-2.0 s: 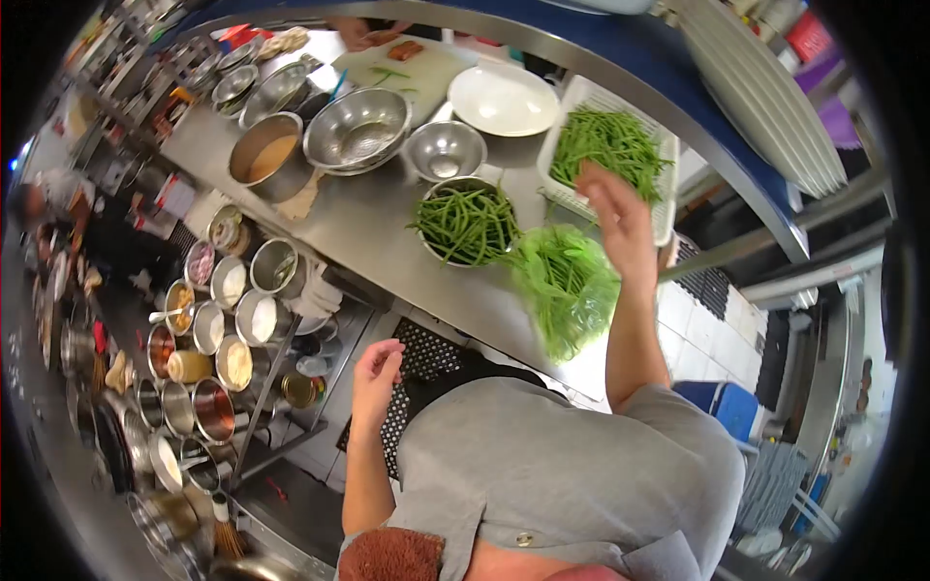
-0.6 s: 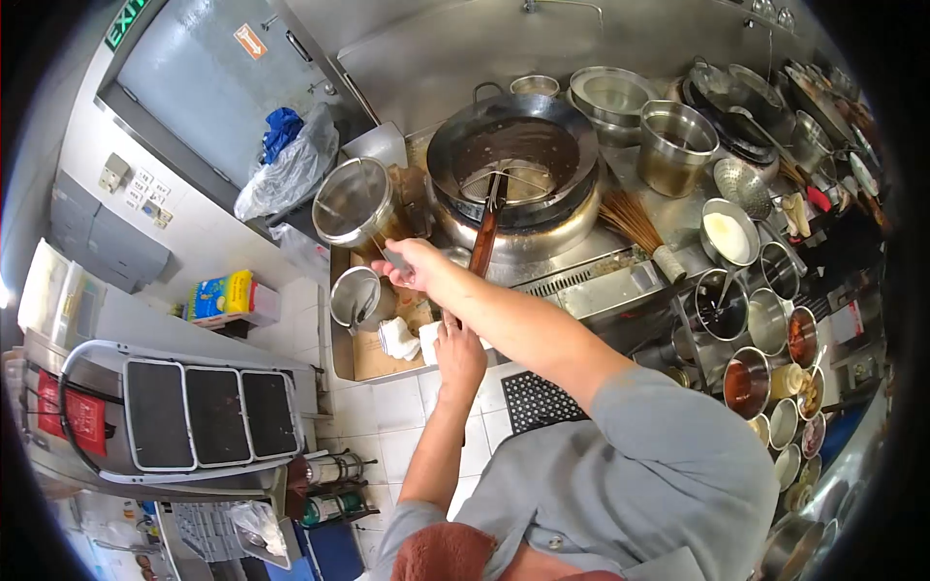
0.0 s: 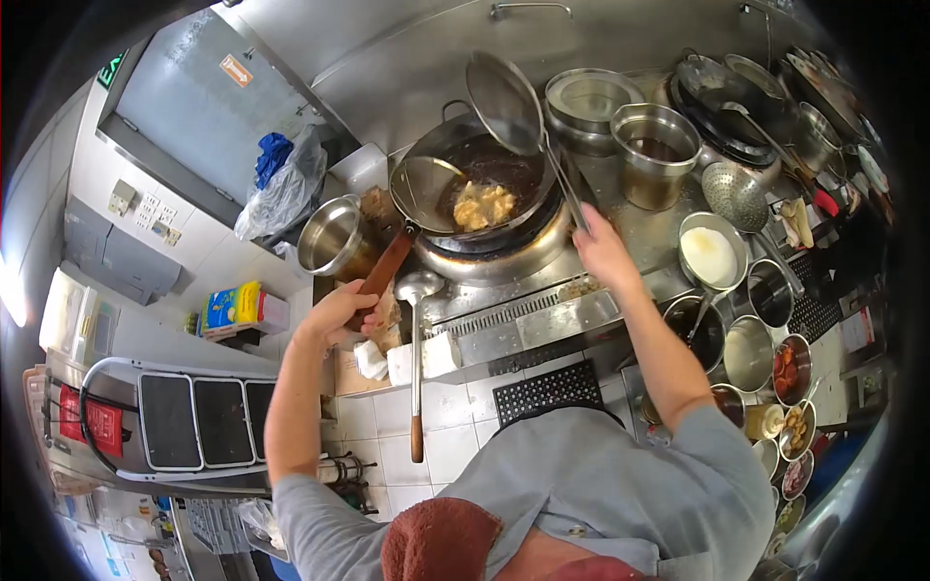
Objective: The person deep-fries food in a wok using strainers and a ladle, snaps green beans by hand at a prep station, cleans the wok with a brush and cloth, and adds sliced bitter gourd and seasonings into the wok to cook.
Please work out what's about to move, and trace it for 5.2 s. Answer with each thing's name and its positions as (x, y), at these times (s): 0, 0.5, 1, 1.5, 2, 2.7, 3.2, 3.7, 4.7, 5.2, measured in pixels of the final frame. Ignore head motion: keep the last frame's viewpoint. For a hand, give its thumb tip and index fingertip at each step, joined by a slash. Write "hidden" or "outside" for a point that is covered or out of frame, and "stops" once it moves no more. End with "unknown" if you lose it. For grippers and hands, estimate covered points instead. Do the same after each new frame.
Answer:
fine mesh strainer with metal handle: (506, 103) (505, 129) (365, 172) (326, 231) stops
wire skimmer with wooden handle: (432, 193) (480, 187) (435, 184) (440, 182) (448, 185) (415, 178) (395, 285) (409, 294) stops
steel ladle with wooden grip: (417, 356) (417, 356) (417, 356) (417, 356) (457, 360) (590, 211) (517, 197) (412, 171) (512, 175) (472, 196)
golden fried food pieces: (482, 206) (495, 190) (443, 186) (449, 183) (457, 189) (419, 180) (402, 286) (409, 300) stops
left hand: (377, 295)/(380, 286) (390, 285)/(402, 285) (427, 327)/(430, 321) (416, 326)/(422, 316) (407, 317)/(419, 312) (392, 330)/(404, 316) (405, 441)/(411, 422) (346, 390)/(351, 381) (363, 415)/(356, 402) (420, 482)/(418, 475)
right hand: (574, 234)/(571, 207) (569, 263)/(571, 237) (379, 272)/(382, 262) (434, 388)/(438, 395) (457, 421)/(468, 419) (576, 280)/(579, 261) (514, 216)/(519, 216) (392, 173)/(398, 178) (501, 204)/(506, 196) (462, 207)/(467, 211)

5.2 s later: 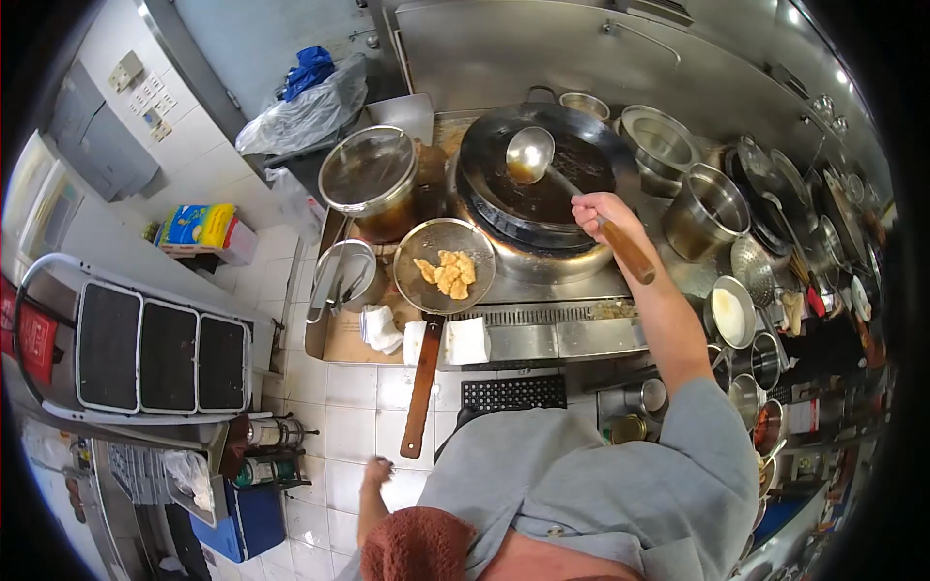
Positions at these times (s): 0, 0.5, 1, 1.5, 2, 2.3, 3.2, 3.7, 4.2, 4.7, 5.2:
steel ladle with wooden grip: (574, 190) (535, 165) (431, 155) (594, 195) (566, 173) (493, 131) (613, 196) (564, 153) (442, 162) (607, 206) (560, 165)
crumpled white cloth: (381, 328) (381, 328) (381, 328) (381, 328) (381, 328) (381, 328) (381, 328) (381, 328) (381, 328) (379, 321) (334, 364)
left hand: (392, 471)/(389, 462) (422, 506)/(421, 503) (413, 473)/(408, 466) (407, 473)/(406, 468) (413, 458)/(408, 452) (413, 488)/(416, 485) (407, 448)/(406, 449) (403, 457)/(402, 452) (374, 420)/(370, 417) (397, 332)/(361, 316) (338, 372)/(335, 337)
right hand: (575, 200)/(579, 206) (543, 155)/(530, 166) (425, 167)/(431, 165) (592, 213)/(591, 209) (579, 162)/(558, 175) (497, 118)/(491, 130) (615, 219)/(615, 214) (576, 144)/(559, 156) (440, 185)/(441, 174) (606, 229)/(608, 221) (575, 157)/(569, 168)

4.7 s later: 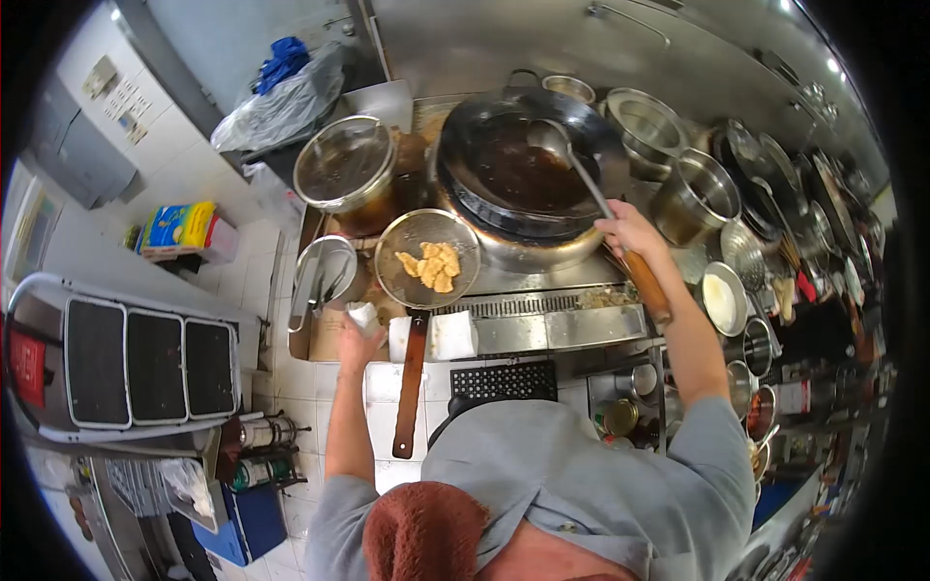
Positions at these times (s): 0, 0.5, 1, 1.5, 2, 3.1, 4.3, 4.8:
steel ladle with wooden grip: (596, 195) (545, 154) (399, 152) (597, 188) (568, 181) (578, 166) (446, 147) (597, 203)
crumpled white cloth: (363, 318) (320, 369) (282, 368) (354, 379) (377, 389) (406, 365) (402, 368) (436, 359)
left hand: (382, 329)/(344, 314) (323, 379)/(318, 342) (277, 383)/(261, 325) (346, 380)/(347, 353) (347, 385)/(385, 339) (387, 354)/(409, 331) (367, 357)/(397, 330) (436, 348)/(447, 323)
right hand: (595, 219)/(596, 211) (563, 146)/(557, 157) (394, 165)/(401, 164) (596, 221)/(594, 201) (582, 176)/(560, 185) (578, 208)/(577, 176) (457, 185)/(455, 159) (607, 210)/(601, 214)

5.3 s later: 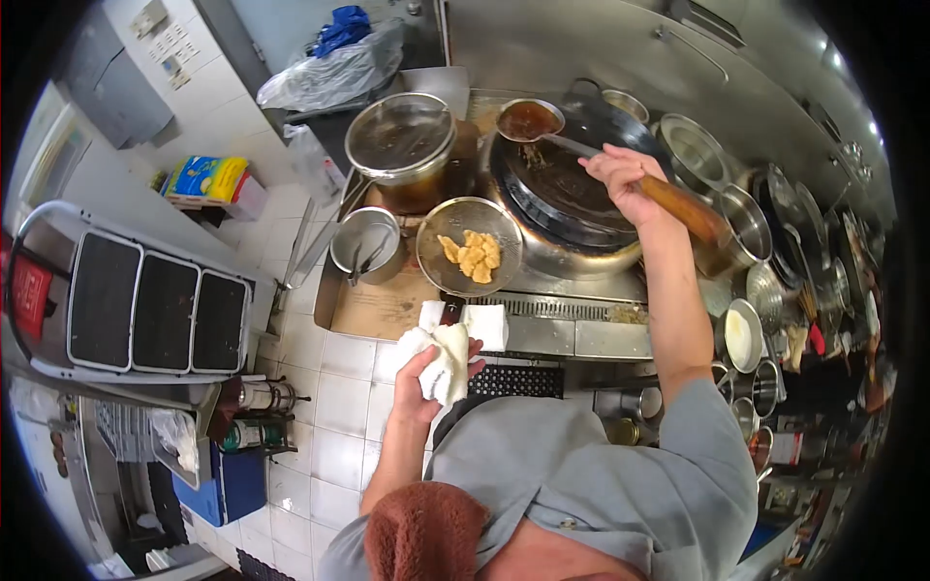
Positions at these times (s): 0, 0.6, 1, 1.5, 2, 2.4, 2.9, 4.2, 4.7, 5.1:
steel ladle with wooden grip: (589, 153) (480, 148) (662, 233) (661, 258) (673, 255) (703, 269) (699, 266) (672, 139) (657, 137) (675, 123)
large black wok: (589, 164) (589, 164) (589, 164) (602, 164) (599, 161) (615, 174) (595, 167) (600, 162) stops
crumpled white cloth: (437, 362) (447, 356) (552, 261) (579, 226) (581, 226) (579, 240) (562, 236) (575, 224) (579, 225) (555, 216)
left hand: (431, 347)/(455, 328) (447, 344)/(462, 318) (546, 237)/(564, 244) (586, 211)/(589, 217) (589, 219)/(590, 218) (585, 230)/(586, 229) (569, 226)/(572, 225) (582, 205)/(584, 215) (587, 212)/(588, 215) (561, 208)/(561, 205)
right hand: (603, 141)/(579, 151) (486, 185)/(484, 159) (658, 278)/(670, 245) (658, 320)/(670, 292) (672, 318)/(678, 290) (700, 328)/(704, 299) (689, 314)/(697, 284) (678, 178)/(680, 174) (672, 181)/(670, 169) (701, 163)/(692, 147)

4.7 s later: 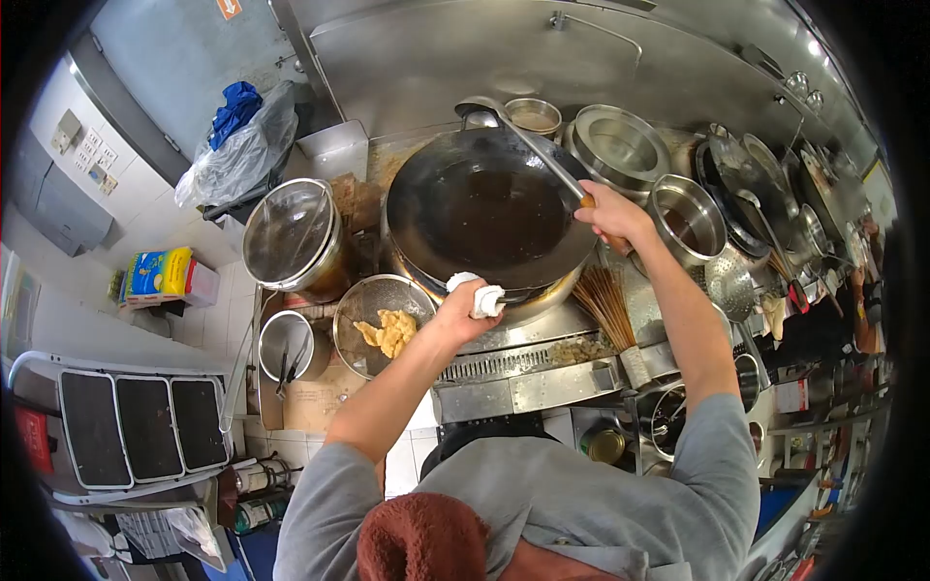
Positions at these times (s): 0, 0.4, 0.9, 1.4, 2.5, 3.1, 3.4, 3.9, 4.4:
steel ladle with wooden grip: (552, 164) (574, 145) (531, 64) (461, 40) (383, 8) outside outside (657, 172) (668, 230)
large black wok: (493, 208) (481, 204) (378, 180) (319, 190) (271, 180) (250, 159) (386, 145) (517, 221) (482, 230)
crumpled white cloth: (478, 295) (446, 296) (350, 270) (305, 286) (283, 290) (310, 283) (340, 278) (459, 331) (481, 295)
left hand: (485, 277)/(487, 280) (451, 285)/(452, 280) (351, 258)/(359, 254) (304, 270)/(310, 268) (276, 271)/(290, 275) (305, 281)/(323, 256) (344, 275)/(354, 264) (460, 319)/(468, 319) (477, 278)/(486, 283)
right hand: (579, 215)/(576, 197) (609, 189)/(596, 167) (579, 105)/(556, 74) (500, 71)/(484, 43) (383, 16)/(370, 2) outside (590, 18)/outside (664, 174)/(661, 174) (717, 259)/(681, 251)

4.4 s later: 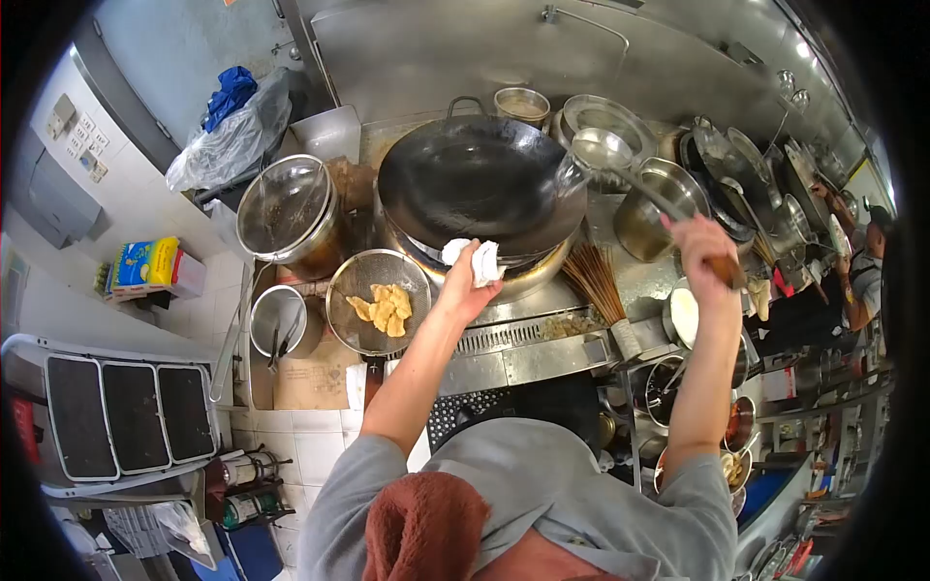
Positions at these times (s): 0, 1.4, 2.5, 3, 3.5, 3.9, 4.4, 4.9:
steel ladle with wooden grip: (654, 198) (687, 221) stops
large black wok: (481, 190) (458, 186) (478, 176) (488, 179) (490, 179) (456, 177) (444, 164) (455, 160)
crumpled white cloth: (477, 260) (492, 304) (511, 277) (472, 289) (490, 263) (416, 262) (424, 275) (457, 313)
bamboo wok brush: (602, 293) (636, 287) (452, 166) (432, 186) (480, 145) (531, 241) (611, 281) (521, 209)
left hand: (473, 243)/(482, 248) (506, 319)/(491, 279) (512, 295)/(494, 246) (462, 271)/(463, 265) (495, 252)/(497, 251) (424, 257)/(423, 251) (434, 273)/(424, 261) (464, 308)/(438, 291)
right hand: (702, 216)/(668, 209) (644, 330)/(647, 304) (494, 193)/(486, 169) (470, 218)/(464, 187) (510, 180)/(508, 167) (573, 289)/(567, 248) (609, 344)/(630, 307) (577, 264)/(569, 227)

